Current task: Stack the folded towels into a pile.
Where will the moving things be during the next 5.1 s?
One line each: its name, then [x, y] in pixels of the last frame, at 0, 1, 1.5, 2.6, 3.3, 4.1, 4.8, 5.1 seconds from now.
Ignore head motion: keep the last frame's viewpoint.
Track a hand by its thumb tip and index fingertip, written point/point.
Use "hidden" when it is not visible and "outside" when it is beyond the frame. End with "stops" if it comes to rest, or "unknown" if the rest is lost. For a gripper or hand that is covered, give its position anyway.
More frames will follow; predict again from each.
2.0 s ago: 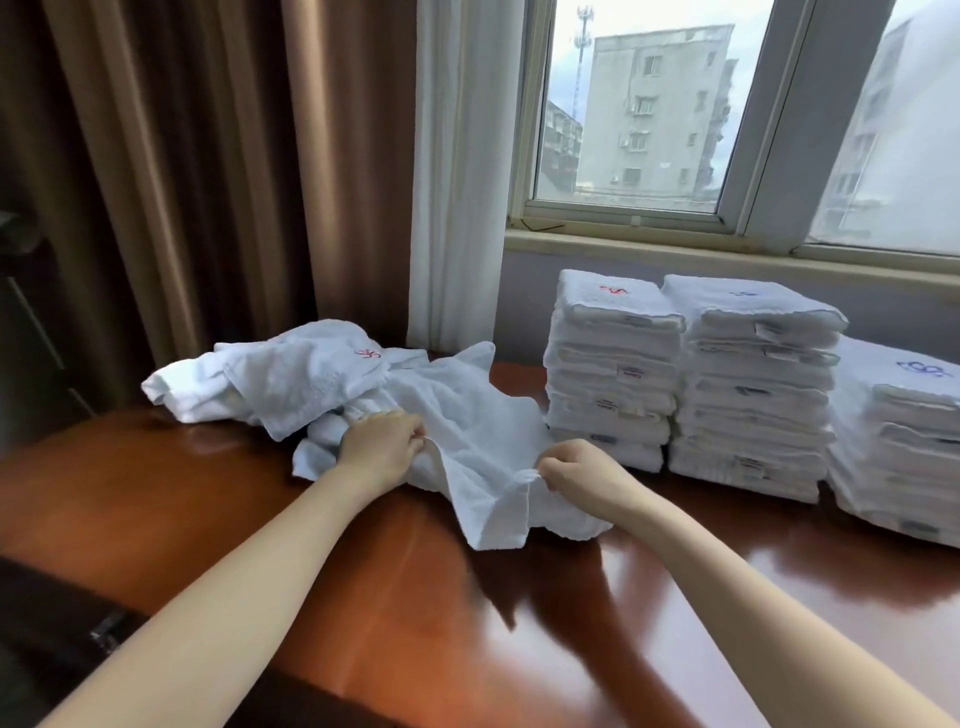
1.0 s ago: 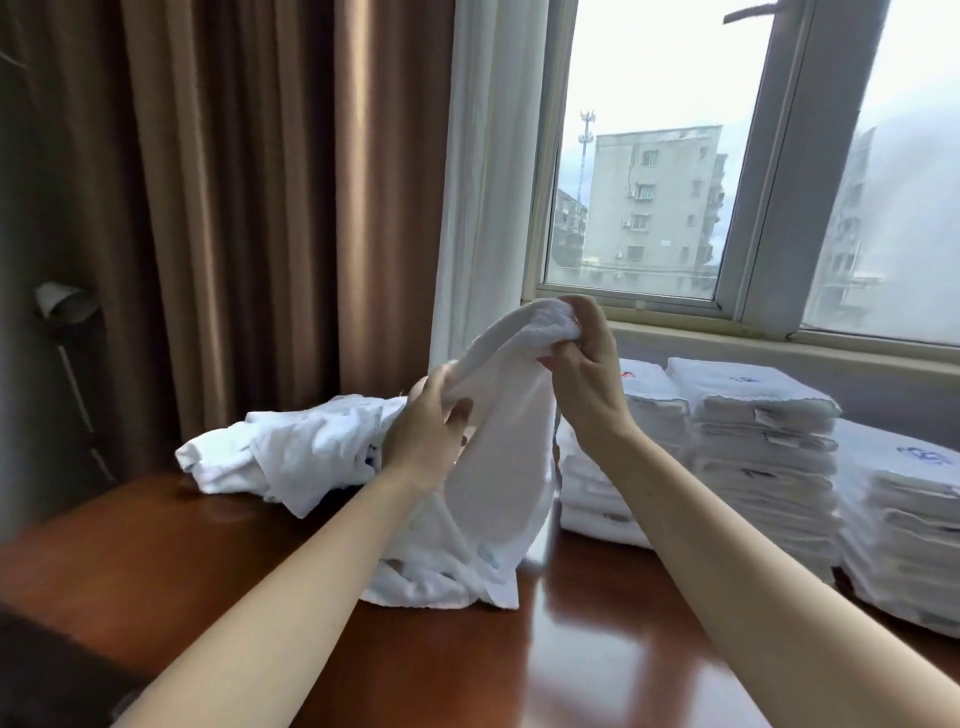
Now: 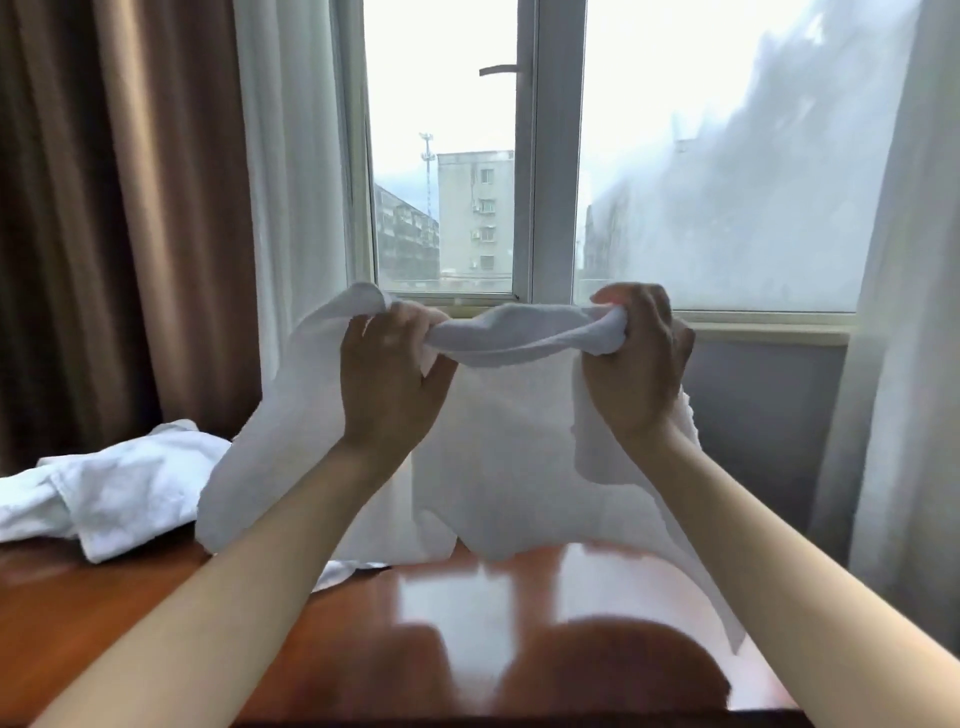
white towel with red logo: [495, 435] [408, 566] [380, 544] [435, 415] [435, 459] [491, 615] [523, 640] [521, 638]
left hand: [447, 336]/[440, 332] [361, 527]/[368, 519] [331, 508]/[343, 500] [333, 318]/[357, 311] [317, 281]/[337, 269] [473, 562]/[468, 530] [452, 533]/[459, 519] [450, 535]/[447, 536]
right hand: [596, 322]/[600, 315] [424, 529]/[422, 519] [390, 521]/[393, 500] [568, 317]/[539, 299] [580, 256]/[558, 254] [515, 552]/[513, 527] [606, 541]/[594, 527] [605, 537]/[602, 542]

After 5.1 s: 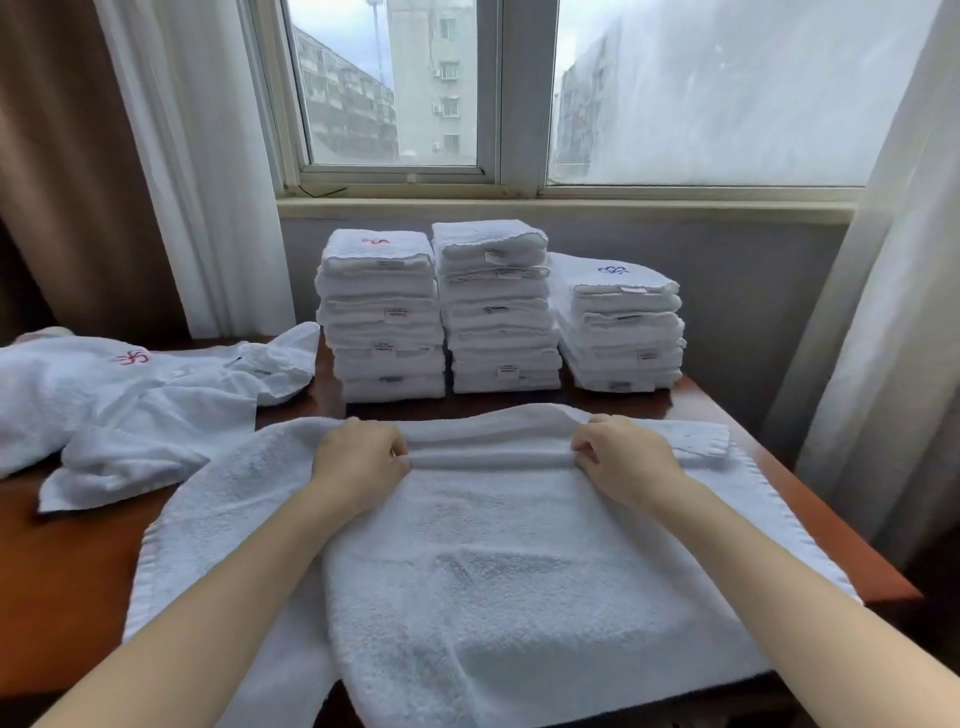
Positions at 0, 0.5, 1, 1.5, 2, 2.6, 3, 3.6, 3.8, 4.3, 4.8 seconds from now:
white towel with red logo: [487, 548] [479, 551] [451, 421] [439, 469] [485, 481] [485, 481] [485, 481] [485, 481] [505, 490] [476, 503] [490, 496]
left hand: [408, 449]/[404, 450] [360, 450]/[369, 449] [303, 321]/[294, 322] [323, 473]/[310, 491] [468, 489]/[474, 455] [589, 496]/[580, 456] [495, 459]/[508, 437] [279, 477]/[265, 456] [280, 476]/[254, 474] [197, 493]/[187, 507] [325, 520]/[327, 479]
right hand: [580, 443]/[575, 447] [625, 434]/[609, 428] [603, 320]/[612, 336] [586, 464]/[608, 470] [544, 471]/[544, 449] [662, 469]/[654, 446] [546, 464]/[537, 430] [358, 471]/[355, 458] [356, 477]/[356, 466] [345, 475]/[351, 459] [382, 488]/[385, 456]

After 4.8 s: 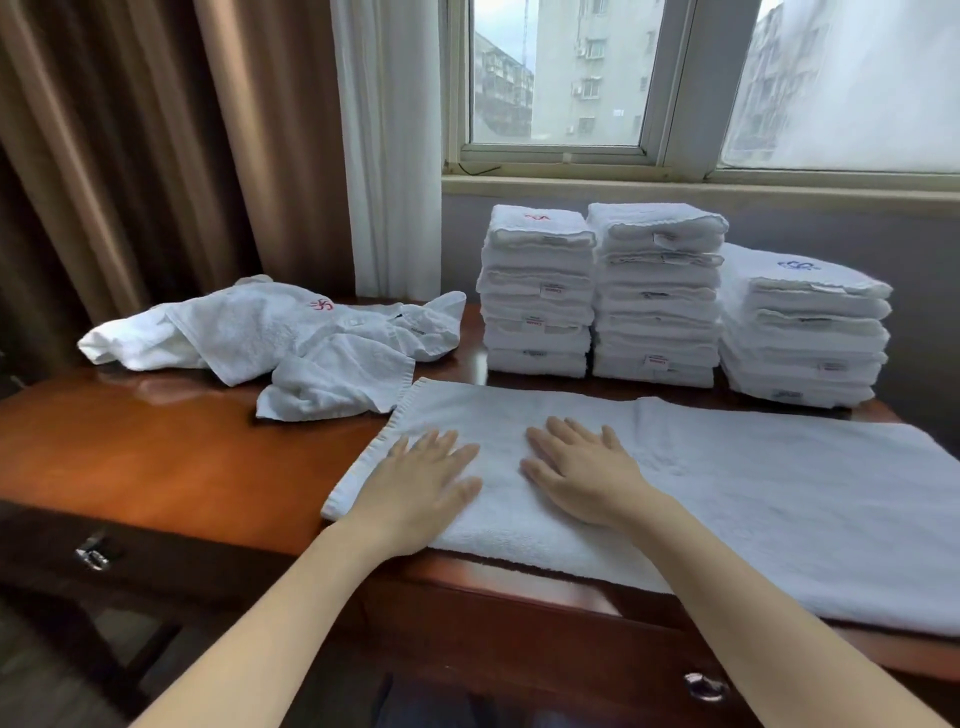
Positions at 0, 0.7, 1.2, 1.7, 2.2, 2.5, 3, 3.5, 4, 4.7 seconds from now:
white towel with red logo: [667, 488] [667, 488] [629, 443] [645, 439] [668, 493] [658, 501] [583, 480] [583, 480] [548, 475] [589, 482]
left hand: [475, 471]/[476, 436] [536, 403]/[540, 387] [517, 394]/[514, 385] [481, 384]/[491, 371] [441, 472]/[455, 463] [476, 452]/[449, 479] [490, 476]/[473, 432] [544, 461]/[542, 436] [693, 466]/[678, 462] [787, 487]/[794, 455]
right hand: [526, 454]/[526, 425] [637, 418]/[629, 391] [619, 404]/[622, 385] [680, 389]/[670, 375] [706, 495]/[691, 484] [675, 480]/[679, 492] [592, 483]/[579, 444] [624, 459]/[612, 459] [777, 458]/[807, 488] [884, 470]/[871, 448]

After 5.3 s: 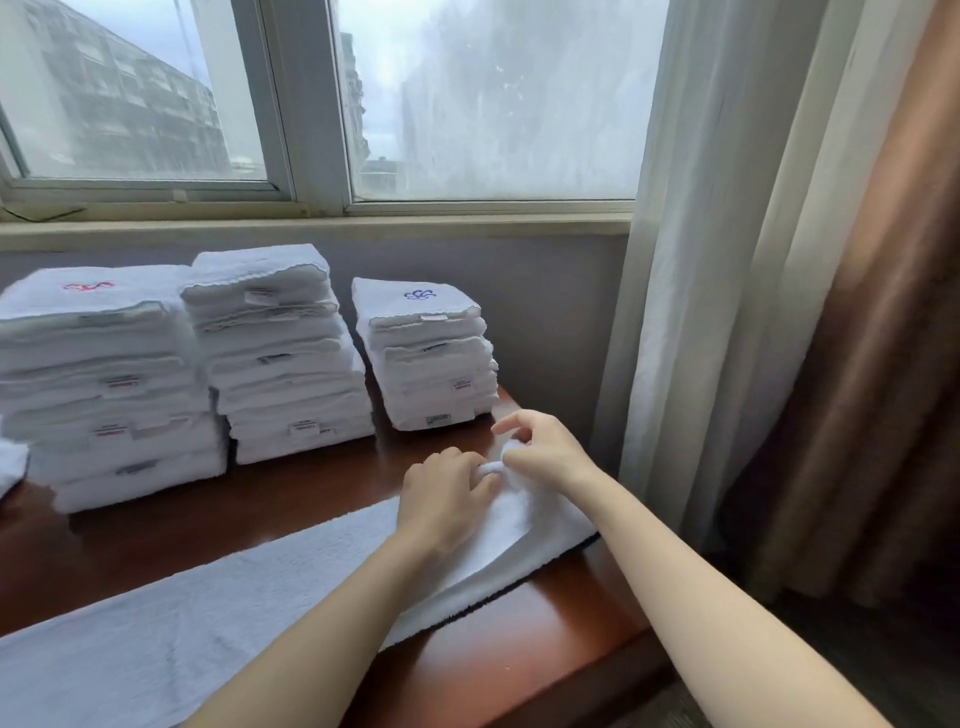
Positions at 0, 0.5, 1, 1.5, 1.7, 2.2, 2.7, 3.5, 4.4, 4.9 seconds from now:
white towel with red logo: [300, 593] [312, 587] [302, 595] [289, 610] [277, 614] outside outside hidden hidden outside
left hand: [490, 469]/[483, 486] [494, 455]/[489, 460] [470, 439]/[483, 434] [522, 528]/[516, 484] [528, 531]/[515, 481] [341, 389]/[413, 425] [116, 595]/[129, 593] [256, 585]/[252, 526] outside outside
right hand: [510, 452]/[489, 432] [530, 417]/[509, 410] [554, 424]/[559, 409] [553, 469]/[560, 444] [546, 486]/[566, 471] [362, 453]/[380, 393] [257, 525]/[236, 509] [290, 556]/[292, 507] [46, 673]/[74, 600] [14, 698]/[42, 610]

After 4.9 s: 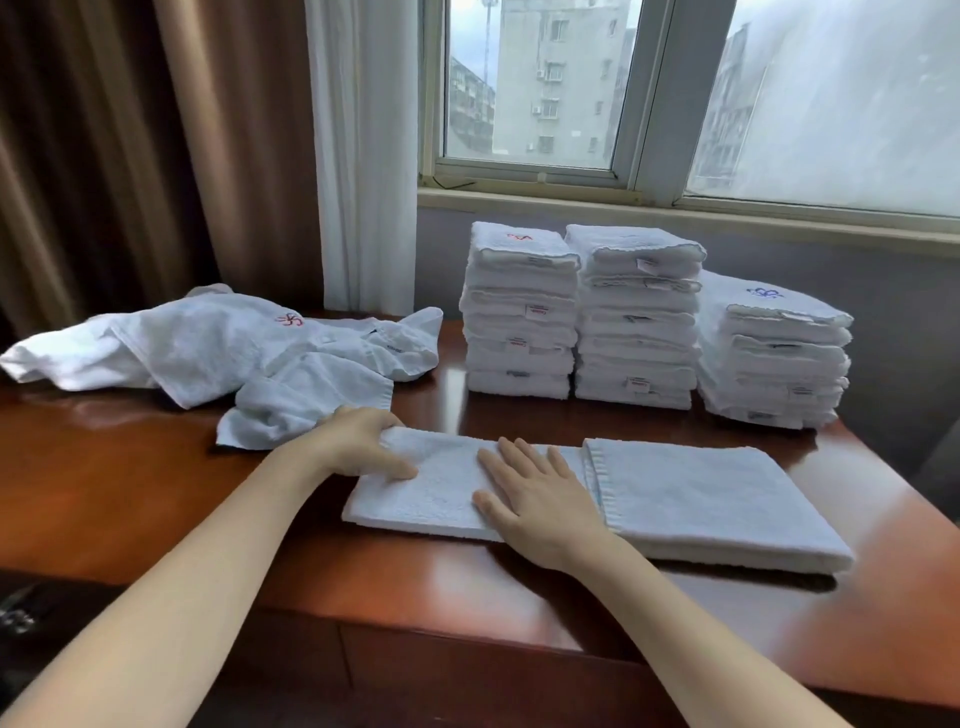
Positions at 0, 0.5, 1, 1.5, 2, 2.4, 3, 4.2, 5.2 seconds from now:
white towel with red logo: [600, 492] [674, 496] [763, 500] [753, 505] [753, 509] [753, 509] [697, 522] [722, 496] [810, 233]
left hand: [415, 469]/[404, 445] [475, 377]/[492, 365] [732, 369]/[743, 368] [700, 438]/[715, 426] [743, 500]/[734, 454] [743, 507]/[695, 441] [655, 495]/[642, 410] [665, 496]/[665, 431] [773, 252]/[782, 178]
right hand: [479, 489]/[481, 444] [514, 410]/[501, 401] [750, 425]/[736, 367] [805, 478]/[790, 432] [824, 455]/[827, 410] [750, 463]/[727, 444] [728, 548]/[724, 465] [810, 546]/[754, 435] [872, 272]/[880, 189]

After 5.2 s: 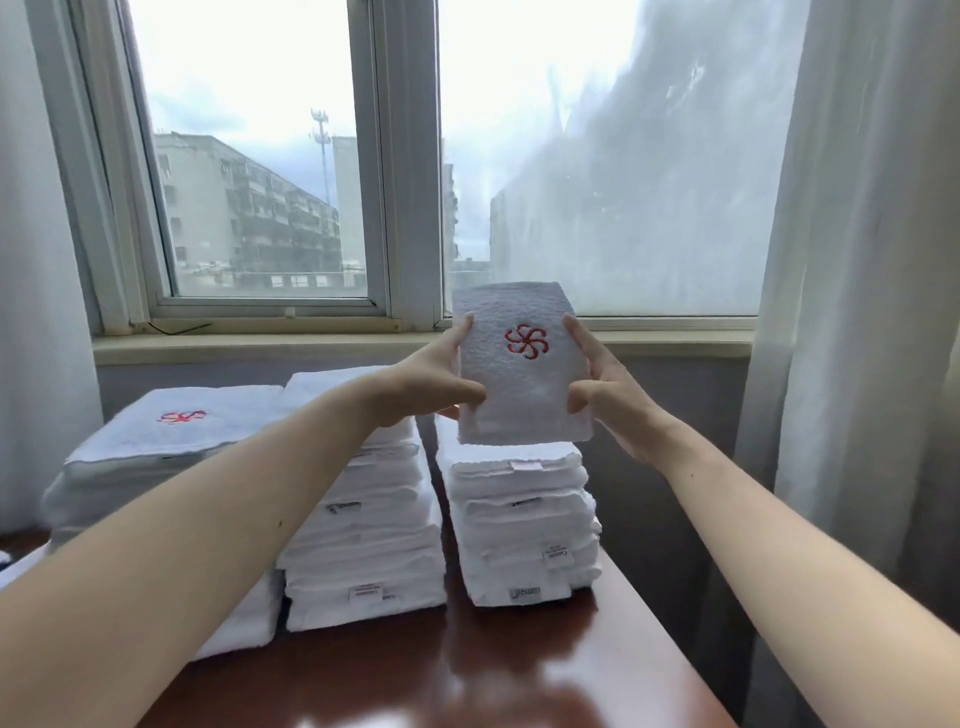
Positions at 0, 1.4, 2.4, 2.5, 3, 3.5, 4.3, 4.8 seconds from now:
white towel with red logo: [522, 363] [513, 405] stops
left hand: [474, 400]/[472, 315] outside/[178, 636] outside outside outside outside outside outside
right hand: [573, 408]/[560, 320] [228, 686]/[204, 606] outside outside outside outside outside [152, 682]/[170, 676]

